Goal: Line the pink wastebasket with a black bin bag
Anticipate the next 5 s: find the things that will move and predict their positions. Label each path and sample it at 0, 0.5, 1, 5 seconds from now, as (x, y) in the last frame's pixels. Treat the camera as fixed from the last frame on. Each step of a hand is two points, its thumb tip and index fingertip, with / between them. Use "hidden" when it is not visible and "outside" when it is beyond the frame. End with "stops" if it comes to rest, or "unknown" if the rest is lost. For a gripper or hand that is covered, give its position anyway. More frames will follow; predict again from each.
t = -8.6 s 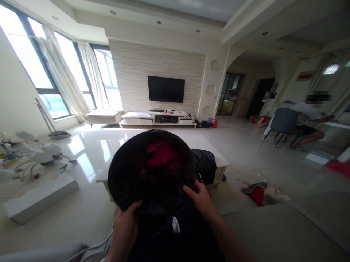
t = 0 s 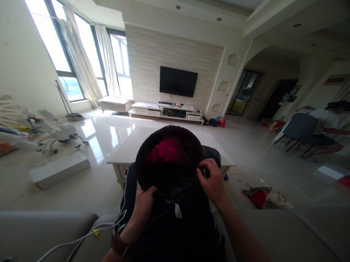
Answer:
pink wastebasket with black liner: (170, 162) (167, 160) (172, 149) (166, 143)
left hand: (155, 185)/(148, 174) (156, 181)/(148, 172) (147, 158)/(147, 157) unknown

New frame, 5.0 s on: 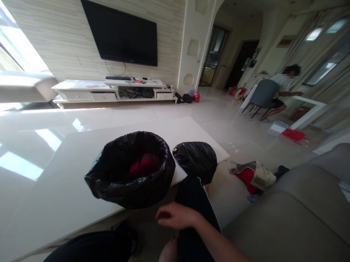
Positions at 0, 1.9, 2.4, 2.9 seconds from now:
black bag with red drawstring: (196, 159) (199, 151) (197, 156) (193, 158)
right hand: (162, 223)/(159, 221) (214, 177)/(212, 168) (207, 179)/(209, 163) (201, 185)/(195, 174)

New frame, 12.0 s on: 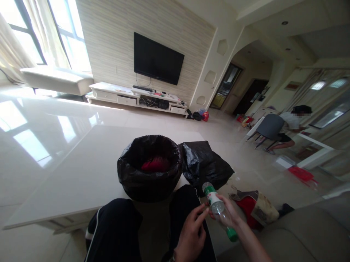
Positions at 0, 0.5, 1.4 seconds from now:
clear plastic bottle with green cap: (218, 209) (216, 237) (231, 219)
left hand: (198, 227)/(209, 209) (187, 222)/(194, 209) (147, 187)/(146, 184)
right hand: (214, 196)/(209, 199) (229, 218)/(207, 211) (256, 233)/(248, 212)

